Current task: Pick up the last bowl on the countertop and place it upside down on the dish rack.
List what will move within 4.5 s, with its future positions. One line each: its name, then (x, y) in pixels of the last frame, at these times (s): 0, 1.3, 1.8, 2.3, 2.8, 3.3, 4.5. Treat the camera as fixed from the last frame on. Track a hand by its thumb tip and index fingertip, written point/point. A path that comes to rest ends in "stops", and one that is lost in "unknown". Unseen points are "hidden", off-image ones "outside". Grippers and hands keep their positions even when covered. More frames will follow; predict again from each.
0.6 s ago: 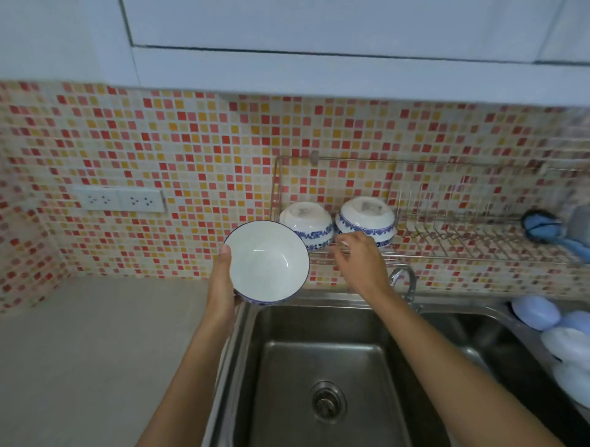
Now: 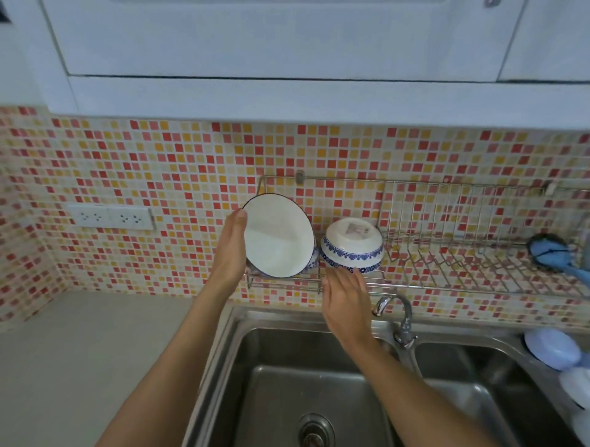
white bowl with blue pattern: (277, 236) (291, 234) (290, 239) stops
left hand: (240, 209)/(247, 207) (310, 250)/(311, 233) (309, 255)/(311, 227) (305, 260)/(310, 234) (307, 262)/(309, 235) (296, 257)/(281, 229) (291, 294)/(275, 261)
right hand: (327, 278)/(328, 270) (328, 278)/(327, 272) (328, 278)/(328, 271) (329, 278)/(329, 272) (329, 280)/(329, 272) (322, 283)/(327, 271) (348, 298)/(365, 271)

